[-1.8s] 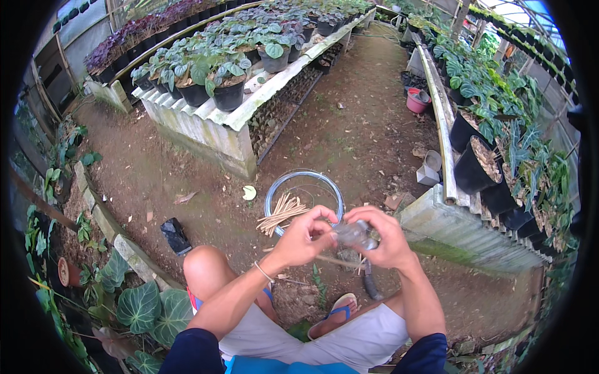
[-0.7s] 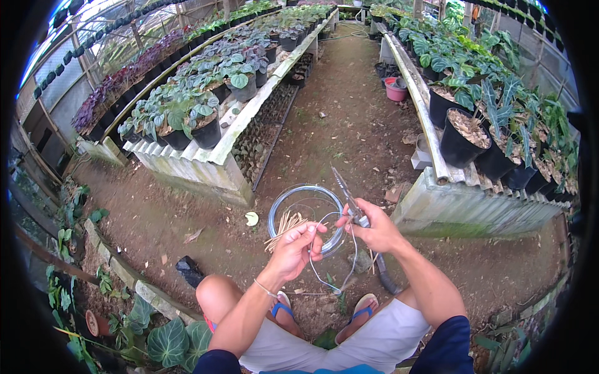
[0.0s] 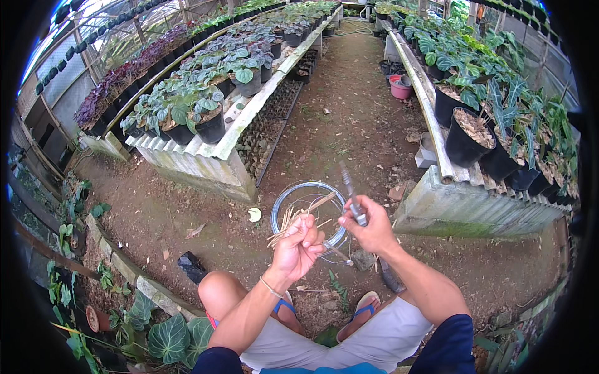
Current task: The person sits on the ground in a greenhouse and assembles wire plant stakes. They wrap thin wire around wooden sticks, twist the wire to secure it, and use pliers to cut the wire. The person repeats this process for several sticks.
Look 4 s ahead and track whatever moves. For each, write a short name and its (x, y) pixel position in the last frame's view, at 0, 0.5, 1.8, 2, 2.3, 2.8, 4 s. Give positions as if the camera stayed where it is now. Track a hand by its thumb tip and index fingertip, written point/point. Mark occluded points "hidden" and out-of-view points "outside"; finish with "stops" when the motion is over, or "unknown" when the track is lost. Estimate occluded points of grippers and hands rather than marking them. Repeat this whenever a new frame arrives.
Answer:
metal pliers with grey handles: (354, 201) (380, 180) (383, 185) (379, 186) stops
bent wire with wooden sticks tied on: (329, 232) (380, 218) (285, 214) (277, 225) (265, 230) (257, 234) (334, 229)
left hand: (302, 219)/(307, 222) (328, 234)/(329, 229) (293, 209)/(295, 202) (274, 207)/(292, 215) (289, 215)/(291, 222) (298, 217)/(297, 217) (296, 210)/(306, 212)
right hand: (340, 220)/(347, 207) (362, 205)/(366, 193) (361, 207)/(365, 198) (361, 207)/(362, 197) (363, 204)/(362, 196) (363, 207)/(362, 196) (361, 210)/(364, 196)

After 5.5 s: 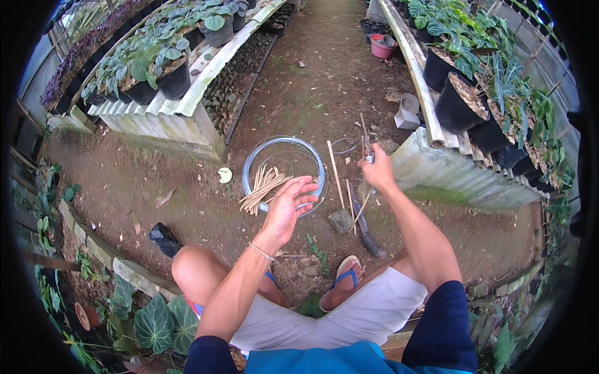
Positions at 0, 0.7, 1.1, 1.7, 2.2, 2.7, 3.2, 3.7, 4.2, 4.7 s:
metal pliers with grey handles: (367, 146) (380, 172) (336, 185) (293, 213) (296, 181) (406, 113) (362, 148) (311, 199) (323, 193) (326, 192)
bent wire with wooden sticks tied on: (349, 173) (359, 194) (357, 208) stops
length of thin silver wire: hidden hidden hidden (280, 209) (263, 172) (317, 144) (277, 127) (328, 147) (343, 128) (344, 152)
left hand: (299, 181)/(310, 179) (263, 161)/(280, 158) (230, 155)/(246, 148) (218, 152)/(230, 144) (239, 175)/(243, 159) (259, 180)/(263, 183) (254, 164)/(256, 163) (286, 186)/(287, 183) (302, 197)/(310, 185) (303, 201)/(311, 183)
right hand: (364, 161)/(369, 155) (375, 186)/(380, 182) (340, 197)/(341, 187) (300, 221)/(300, 208) (308, 196)/(309, 178) (387, 129)/(398, 123) (355, 171)/(353, 152) (313, 216)/(304, 190) (330, 212)/(313, 190) (334, 211)/(318, 192)

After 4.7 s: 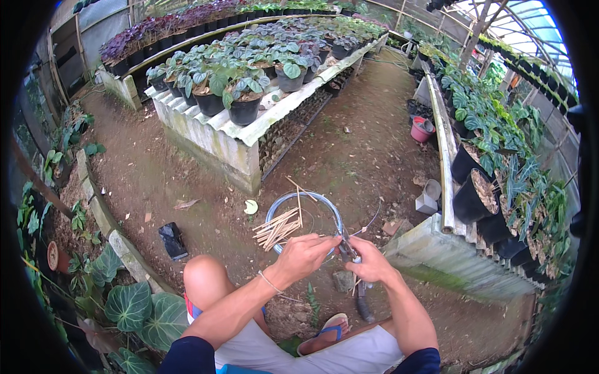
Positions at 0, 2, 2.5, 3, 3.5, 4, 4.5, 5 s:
metal pliers with grey handles: (346, 249) (345, 252) (333, 263) (327, 268) (330, 266) (346, 250) (322, 276) (316, 270)
length of thin silver wire: (372, 220) (358, 203) (292, 281) (266, 207) (280, 209) (251, 180) (274, 177) (295, 181)
left hand: (327, 250)/(340, 237) (314, 218)/(329, 231) (321, 225)/(329, 217) (323, 227)/(329, 223) (324, 228)/(329, 224) (288, 199)/(292, 192) (294, 208)/(287, 185) (298, 214)/(300, 195)
right hand: (348, 266)/(339, 247) (344, 271)/(338, 263) (342, 283)/(331, 276) (340, 286)/(328, 279) (339, 285)/(328, 278) (344, 264)/(341, 254) (323, 281)/(328, 276) (319, 278)/(327, 273)

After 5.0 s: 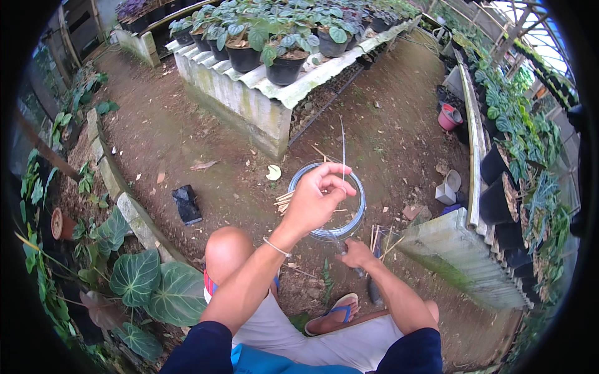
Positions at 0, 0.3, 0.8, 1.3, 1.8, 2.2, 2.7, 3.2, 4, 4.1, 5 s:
metal pliers with grey handles: (344, 250) (338, 267) (306, 269) stops
length of thin silver wire: (343, 154) (327, 158) (341, 179) (348, 190) (358, 156) (344, 137) (327, 124) (342, 138) (342, 195) (328, 250) (340, 214)
thin wooden stick: (335, 210) (335, 210) (335, 210) (335, 210) (335, 210) (335, 210) (322, 216) (343, 180) (430, 233) (440, 237) (469, 246)
left hand: (343, 191)/(346, 170) (331, 185)/(319, 144) (337, 175)/(340, 158) (343, 175)/(348, 171) (337, 172)/(340, 170) (329, 162)/(334, 158) (315, 154)/(322, 150) (324, 160)/(333, 156) (350, 183)/(354, 171) (352, 187)/(356, 176) (351, 191)/(359, 185)
right hand: (339, 255)/(347, 251) (341, 277)/(344, 265) (306, 246)/(308, 239) (309, 229)/(309, 220) (330, 210)/(329, 209) (342, 219)/(340, 216) (321, 236)/(320, 226) (344, 204)/(345, 197) (367, 230)/(362, 217) (368, 231)/(361, 219) (370, 237)/(360, 228)

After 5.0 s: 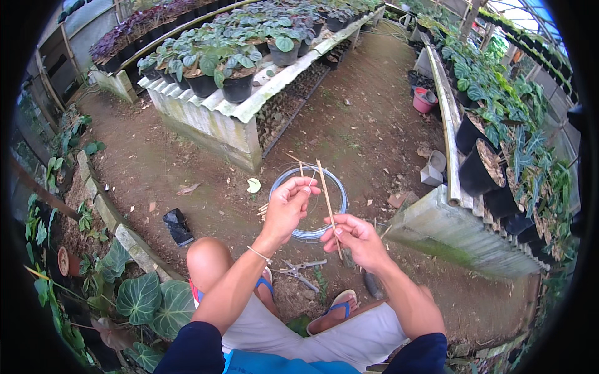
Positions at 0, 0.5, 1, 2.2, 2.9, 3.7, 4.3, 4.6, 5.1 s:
length of thin silver wire: (301, 210) (291, 268) (293, 274) (299, 281) (298, 282) (293, 286) (285, 283) stops
thin wooden stick: (329, 209) (323, 209) (323, 210) (330, 233) (339, 243) (335, 241) (331, 248) (330, 246) (316, 244)
left hand: (308, 187)/(315, 181) (306, 188)/(315, 181) (309, 189)/(313, 184) (322, 202)/(324, 199) (319, 200)/(325, 200) (330, 206)/(334, 204) (339, 217)/(342, 216) stops
right hand: (335, 229)/(325, 221) (337, 230)/(326, 223) (337, 231)/(329, 223) (336, 227)/(340, 208) (342, 223)/(346, 200) (348, 219)/(351, 203) (351, 220)/(356, 217) (353, 219)/(358, 218) (351, 223)/(353, 220)

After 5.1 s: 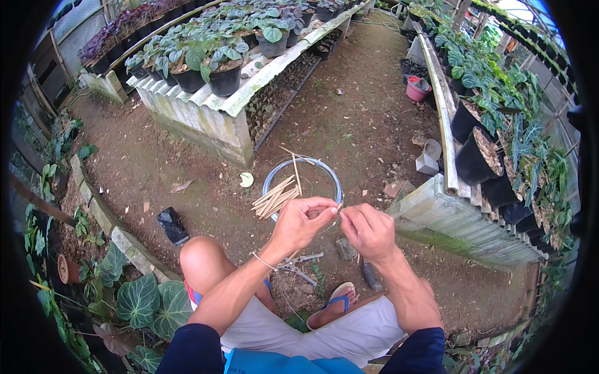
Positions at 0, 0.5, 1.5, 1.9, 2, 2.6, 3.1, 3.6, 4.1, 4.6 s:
length of thin silver wire: (280, 279) (270, 287) (293, 275) (294, 270) (300, 273) (307, 274) (327, 218) (329, 221) (302, 277) (307, 278)
thin wooden stick: (309, 240) (300, 231) (325, 229) (314, 233) (318, 233) (321, 225) (300, 221) (299, 222) (319, 224) (321, 227)
left hand: (334, 211)/(335, 206) (331, 228)/(336, 224) (336, 224)/(336, 225) (321, 207)/(322, 207) (325, 211)/(327, 211) (329, 215)/(330, 216) (325, 217)/(327, 214) (324, 217)/(329, 211) (330, 215)/(330, 218) (333, 220)/(334, 223)
right hand: (345, 216)/(347, 213) (342, 228)/(343, 225) (344, 222)/(342, 222) (343, 214)/(343, 201) (342, 215)/(341, 201) (334, 220)/(336, 215) (335, 218)/(333, 221) (339, 216)/(336, 218) (340, 221)/(339, 210) (342, 225)/(339, 216)

